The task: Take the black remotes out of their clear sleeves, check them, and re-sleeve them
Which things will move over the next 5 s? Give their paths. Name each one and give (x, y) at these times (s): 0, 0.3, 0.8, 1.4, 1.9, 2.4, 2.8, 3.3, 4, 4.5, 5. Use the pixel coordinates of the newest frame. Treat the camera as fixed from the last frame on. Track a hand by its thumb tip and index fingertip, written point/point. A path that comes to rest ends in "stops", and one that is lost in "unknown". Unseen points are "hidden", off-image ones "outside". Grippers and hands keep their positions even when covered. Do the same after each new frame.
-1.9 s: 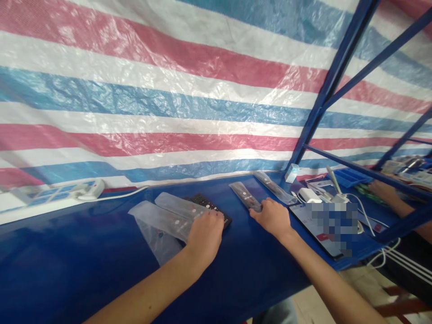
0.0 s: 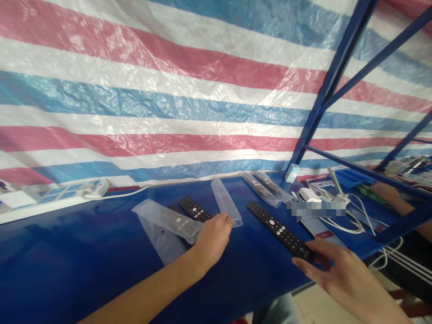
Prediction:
black remote: (278, 231) (271, 261) (252, 247) (232, 222) (229, 220) (243, 192) (249, 192) stops
black remote: (196, 211) (196, 211) (196, 211) (196, 211) (196, 211) (196, 211) (196, 211) (197, 215) (257, 237) (256, 271) (231, 244)
clear plastic sleeve: (226, 202) (226, 202) (224, 206) (230, 219) (229, 223) (242, 191) (250, 195) stops
clear plastic sleeve: (167, 220) (167, 220) (167, 220) (167, 220) (167, 220) (167, 220) (164, 219) (165, 219) (207, 212) (207, 211) (205, 214)
left hand: (228, 224)/(229, 228) (228, 225)/(230, 229) (238, 238)/(243, 239) (249, 248)/(255, 251) (204, 234)/(200, 233) (194, 237)/(195, 239) (193, 236)/(192, 240) (190, 237)/(190, 244) (209, 239)/(215, 240) (215, 241)/(221, 241) (226, 249)/(231, 249)
right hand: (294, 257)/(302, 259) (293, 291)/(297, 283) (261, 266)/(268, 264) (255, 237)/(259, 244) (238, 232)/(249, 231) (246, 199)/(255, 200) (221, 217)/(229, 212) (212, 227)/(220, 223) (269, 256)/(282, 263) (274, 297)/(277, 294) (238, 262)/(245, 257)

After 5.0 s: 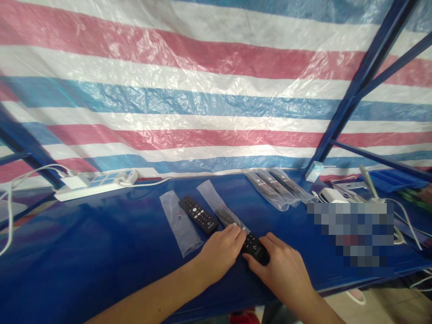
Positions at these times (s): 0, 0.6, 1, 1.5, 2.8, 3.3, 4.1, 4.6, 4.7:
black remote: (244, 237) (230, 217) (228, 215) (244, 191) (251, 189) stops
black remote: (198, 215) (198, 215) (198, 215) (198, 215) (254, 233) (248, 257) (228, 237) (209, 213) (208, 213)
clear plastic sleeve: (219, 206) (227, 214) (226, 218) (242, 190) (251, 188) stops
clear plastic sleeve: (180, 223) (180, 223) (180, 223) (178, 221) (214, 201) (213, 200) (199, 200) (207, 210) (206, 209)
left hand: (239, 241)/(244, 241) (247, 248)/(249, 249) (202, 242)/(205, 238) (193, 243)/(189, 239) (209, 223)/(211, 228) (212, 225)/(214, 230) (214, 226)/(219, 230) (225, 236)/(229, 242) (226, 239)/(229, 242)
right hand: (251, 255)/(258, 252) (252, 235)/(253, 237) (234, 228)/(247, 225) (247, 200)/(257, 200) (264, 249)/(276, 256) (261, 277)/(268, 280) (243, 257)/(244, 251) (226, 220)/(235, 228) (229, 222)/(235, 226)

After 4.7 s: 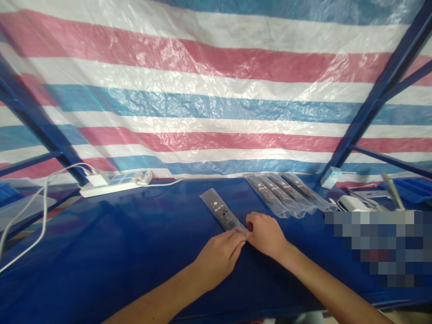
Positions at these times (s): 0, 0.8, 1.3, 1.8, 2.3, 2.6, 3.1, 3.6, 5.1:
black remote: (223, 215) (243, 194) (251, 192) (251, 192) (251, 192) (251, 192) (251, 192) (251, 192) (221, 221)
clear plastic sleeve: (221, 212) (243, 194) (253, 194) (253, 194) (253, 194) (253, 194) (253, 194) (253, 194) (226, 223)
left hand: (242, 243)/(245, 246) (246, 266)/(236, 268) (233, 243)/(230, 249) (230, 238)/(230, 240) (231, 237)/(231, 239) (233, 239)/(232, 238) (236, 239)/(234, 238) (235, 236)/(233, 237) (200, 202)/(200, 207)
right hand: (243, 226)/(250, 231) (245, 204)/(255, 205) (243, 218)/(246, 223) (243, 230)/(244, 233) (244, 231)/(244, 233) (244, 231)/(244, 233) (243, 230)/(244, 233) (251, 212)/(254, 214) (254, 226)/(260, 237)

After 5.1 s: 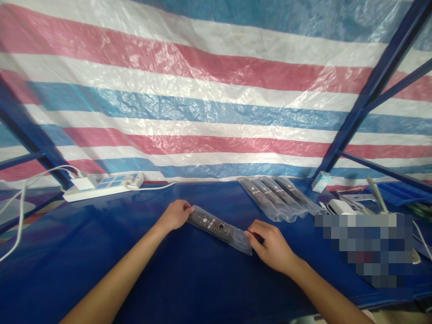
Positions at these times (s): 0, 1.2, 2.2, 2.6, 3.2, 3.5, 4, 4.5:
black remote: (258, 196) (258, 196) (258, 196) (258, 196) (258, 196) (258, 196) (256, 194) (236, 213)
black remote: (213, 226) (216, 222) (235, 233) (249, 235) (231, 232) (209, 226) stops
clear plastic sleeve: (260, 199) (260, 199) (260, 199) (260, 199) (260, 199) (260, 199) (256, 194) (235, 211)
clear plastic sleeve: (219, 229) (216, 221) (208, 206) (186, 210) (191, 242) (193, 239) stops
left hand: (192, 206)/(192, 212) (190, 192)/(193, 196) (195, 153)/(191, 157) (165, 183)/(163, 190) (183, 201)/(188, 203) (181, 201)/(186, 203) (181, 196)/(182, 192) (211, 193)/(212, 193)
right hand: (247, 231)/(252, 243) (260, 232)/(266, 246) (243, 251)/(250, 248) (262, 253)/(270, 254) (241, 249)/(250, 248) (212, 243)/(226, 239) (261, 207)/(264, 206) (246, 230)/(248, 236)

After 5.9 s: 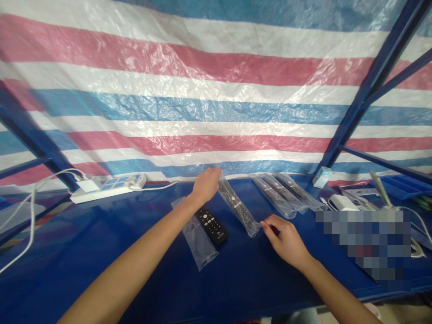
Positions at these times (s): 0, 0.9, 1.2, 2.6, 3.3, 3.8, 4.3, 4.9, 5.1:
black remote: (238, 207) (241, 204) (249, 214) (281, 264) (248, 239) (231, 223) (230, 225) (233, 224) (236, 215)
clear plastic sleeve: (239, 207) (240, 186) (222, 165) (223, 205) (222, 209) (229, 220) (234, 228) (237, 227) (237, 214)
left hand: (216, 173)/(219, 174) (239, 143)/(238, 152) (211, 120)/(207, 128) (234, 227)/(235, 230) (238, 242)/(247, 242) (253, 251)/(258, 257) (220, 226)/(220, 227) (210, 192)/(213, 194) (214, 178)/(218, 175)
right hand: (262, 221)/(267, 234) (243, 230)/(247, 220) (256, 234)/(263, 235) (299, 291)/(311, 295) (257, 259)/(266, 257) (257, 238)/(259, 244) (255, 240)/(263, 246) (266, 248)/(270, 252) (272, 251)/(273, 251)

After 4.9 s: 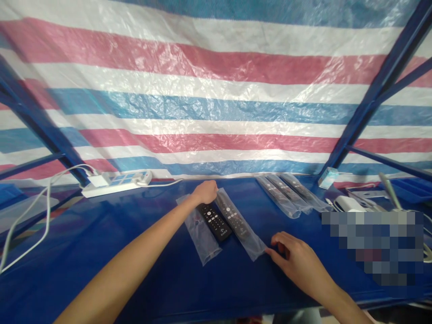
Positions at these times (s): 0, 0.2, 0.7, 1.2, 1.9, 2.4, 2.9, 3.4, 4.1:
black remote: (277, 194) (277, 194) (277, 194) (277, 194) (277, 194) (277, 194) (274, 193) (266, 215) (272, 206)
black remote: (237, 221) (239, 212) (259, 221) (246, 222) (269, 224) (241, 206) stops
clear plastic sleeve: (279, 197) (279, 197) (279, 197) (279, 197) (279, 197) (279, 197) (274, 194) (265, 215) (273, 207)
clear plastic sleeve: (240, 225) (240, 211) (258, 202) (232, 171) (225, 169) (227, 213) (233, 219) stops
left hand: (214, 190)/(217, 192) (219, 176)/(222, 173) (261, 149)/(260, 148) (227, 126)/(229, 133) (202, 132)/(201, 137) (201, 185)/(203, 190) (215, 185)/(213, 190) (251, 187)/(248, 188) (257, 170)/(261, 166)
right hand: (269, 246)/(273, 250) (276, 249)/(276, 249) (256, 253)/(261, 238) (248, 240)/(259, 238) (274, 237)/(283, 239) (246, 217)/(255, 217) (282, 207)/(281, 210) (279, 237)/(282, 247) (305, 239)/(306, 239)

